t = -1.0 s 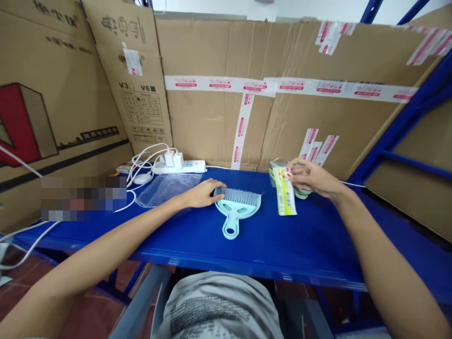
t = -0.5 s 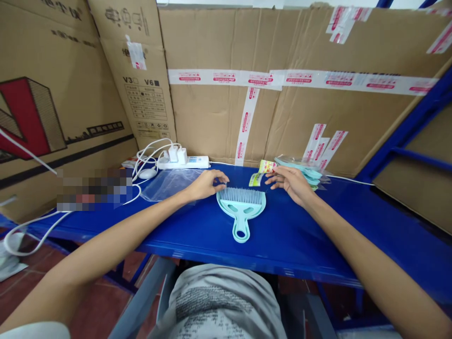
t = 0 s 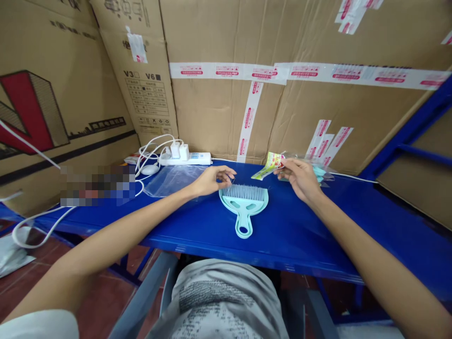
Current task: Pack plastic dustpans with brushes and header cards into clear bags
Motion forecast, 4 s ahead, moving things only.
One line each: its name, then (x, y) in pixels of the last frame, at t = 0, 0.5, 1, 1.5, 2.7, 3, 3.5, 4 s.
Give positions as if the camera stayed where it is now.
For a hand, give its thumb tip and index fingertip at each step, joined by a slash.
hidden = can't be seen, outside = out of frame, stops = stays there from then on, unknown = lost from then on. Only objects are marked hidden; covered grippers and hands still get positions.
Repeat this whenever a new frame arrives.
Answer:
yellow-green header card: (268, 167) (262, 174) (247, 179) (243, 191) (248, 184) (257, 172) (244, 192) (243, 192)
left hand: (231, 185)/(236, 177) (231, 185)/(235, 179) (233, 184)/(234, 177) (231, 181)/(234, 177) (227, 185)/(232, 181) (226, 182)/(232, 171) (233, 189)/(237, 189) (227, 186)/(230, 184)
right hand: (280, 161)/(280, 165) (265, 175)/(266, 164) (255, 184)/(252, 178) (255, 190)/(245, 186) (259, 183)/(259, 179) (261, 179)/(262, 171) (254, 194)/(249, 190) (257, 190)/(258, 192)

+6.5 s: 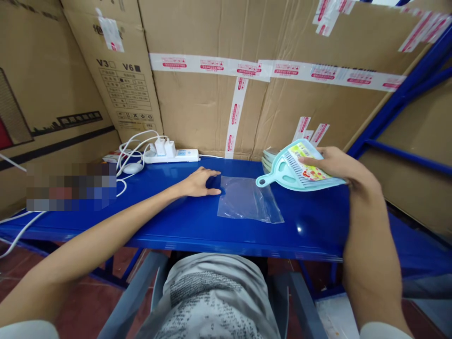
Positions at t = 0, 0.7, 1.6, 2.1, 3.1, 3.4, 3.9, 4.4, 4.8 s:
light blue dustpan with brush: (297, 169) (268, 176) (242, 173) (244, 170) (247, 167) (240, 171) stops
yellow-green header card: (308, 163) (277, 170) (256, 169) (258, 167) (261, 165) (254, 169) (252, 165) stops
clear plastic bag: (247, 199) (247, 199) (224, 180) (225, 171) (225, 172) (222, 172) (221, 166) (223, 170) (223, 171)
left hand: (223, 193)/(222, 174) (212, 175)/(205, 170) (223, 178)/(227, 160) (222, 168)/(224, 168) (224, 175)/(224, 168) (220, 172)/(221, 161) (217, 166)/(217, 161) (211, 156)/(221, 161) (210, 156)/(221, 160)
right hand: (295, 162)/(299, 165) (268, 169)/(271, 169) (250, 164)/(253, 161) (255, 161)/(261, 154) (258, 159)/(260, 152) (250, 167)/(252, 155) (246, 173)/(251, 149) (246, 173)/(245, 153) (242, 179)/(247, 154)

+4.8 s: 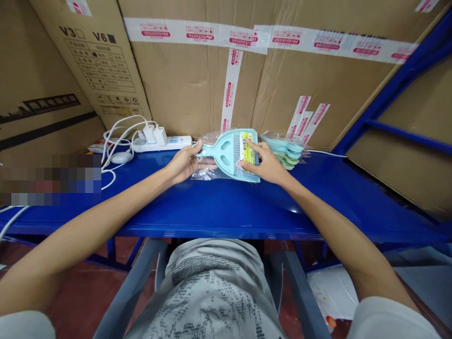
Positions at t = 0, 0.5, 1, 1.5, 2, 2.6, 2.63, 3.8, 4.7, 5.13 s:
light blue dustpan with brush: (232, 154) (231, 153) (233, 157) (236, 162) (231, 172) (231, 182) (231, 182) (223, 169) (220, 166) (221, 173)
yellow-green header card: (246, 152) (245, 153) (244, 154) (247, 160) (241, 172) (238, 184) (238, 184) (230, 168) (228, 165) (227, 172)
clear plastic bag: (218, 157) (218, 156) (221, 159) (223, 164) (219, 170) (221, 179) (222, 179) (221, 168) (224, 170) (224, 176)
left hand: (203, 141)/(215, 146) (202, 141)/(213, 144) (204, 143)/(215, 148) (209, 147)/(220, 151) (209, 154)/(215, 146) (210, 160)/(219, 154) (210, 160)/(218, 154) (200, 149)/(202, 152) (196, 146)/(199, 149) (202, 151)/(200, 156)

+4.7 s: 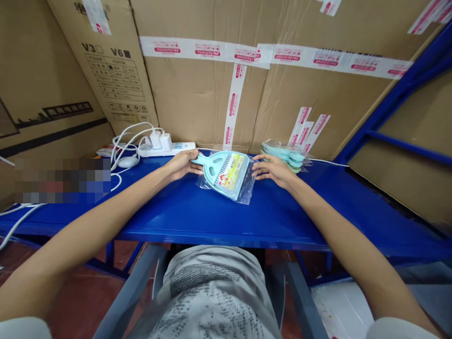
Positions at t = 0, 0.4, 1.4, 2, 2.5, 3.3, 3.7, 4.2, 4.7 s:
light blue dustpan with brush: (222, 172) (223, 179) (232, 167) (314, 129) (295, 144) (280, 146) (282, 148) (285, 141) (285, 141)
yellow-green header card: (230, 171) (230, 179) (241, 164) (323, 123) (291, 137) hidden hidden (284, 137) (284, 137)
clear plastic bag: (226, 176) (226, 183) (234, 172) (316, 131) (296, 145) (281, 147) (282, 148) (285, 141) (285, 141)
left hand: (200, 152)/(202, 156) (205, 157)/(203, 162) (206, 162)/(205, 158) (210, 163)/(212, 156) (208, 161)/(211, 155) (212, 165)/(212, 162) (213, 166)/(212, 163) (212, 168)/(212, 165) (212, 170)/(213, 167)
right hand: (254, 167)/(254, 160) (254, 172)/(255, 176) (241, 168)/(254, 162) (323, 127)/(315, 118) (300, 136)/(291, 136) (285, 161)/(297, 147) (287, 157)/(300, 147) (286, 173)/(291, 165) (285, 176)/(290, 172)

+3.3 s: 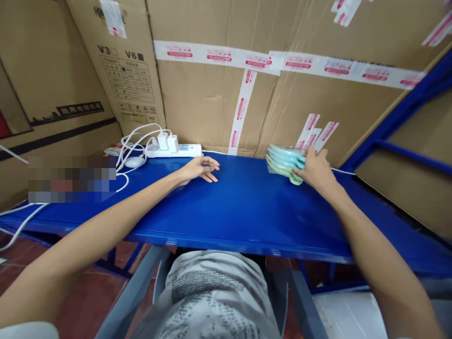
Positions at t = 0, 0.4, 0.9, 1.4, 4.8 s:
left hand: (218, 169)/(218, 166) (219, 170)/(218, 167) (217, 172)/(218, 169) (218, 174)/(218, 171) (130, 306)/(146, 287)
right hand: (291, 169)/(304, 155) (293, 164)/(306, 155) (291, 181)/(297, 172) (291, 183)/(296, 180) (313, 313)/(305, 310)

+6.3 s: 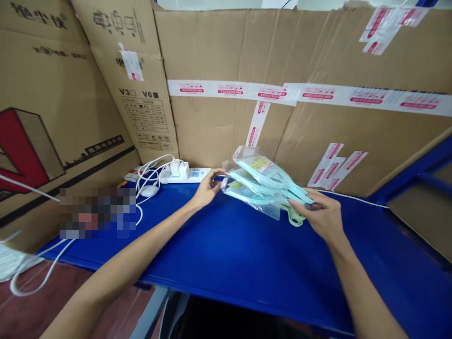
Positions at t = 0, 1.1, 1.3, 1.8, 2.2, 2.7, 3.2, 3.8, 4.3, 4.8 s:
light blue dustpan with brush: (267, 175) (266, 185) (267, 185) (269, 185) (270, 184) (266, 186) (260, 188) (264, 191) (258, 196) (261, 196)
yellow-green header card: (258, 164) (255, 176) (257, 176) (259, 176) (260, 175) (256, 177) (252, 182) (257, 186) (250, 192) (253, 191)
clear plastic bag: (263, 170) (263, 182) (265, 182) (266, 182) (267, 181) (263, 184) (259, 187) (263, 189) (257, 194) (259, 194)
bunch of bagged blue dustpans: (260, 190) (258, 203) (260, 204) (261, 205) (261, 205) (257, 207) (256, 212) (260, 216) (256, 222) (258, 221)
left hand: (226, 185)/(226, 175) (230, 201)/(234, 193) (231, 200)/(234, 198) (232, 202)/(235, 199) (229, 199)/(231, 193) (234, 207)/(236, 195) (234, 209)/(236, 202) (230, 207)/(236, 197) (228, 214)/(240, 203) (229, 211)/(237, 209)
right hand: (290, 199)/(296, 205) (288, 211)/(298, 210) (291, 210)/(299, 208) (292, 210)/(301, 206) (292, 210)/(301, 207) (290, 212)/(301, 208) (292, 213)/(303, 210) (297, 213)/(309, 213) (292, 218)/(304, 215) (295, 215)/(308, 213)

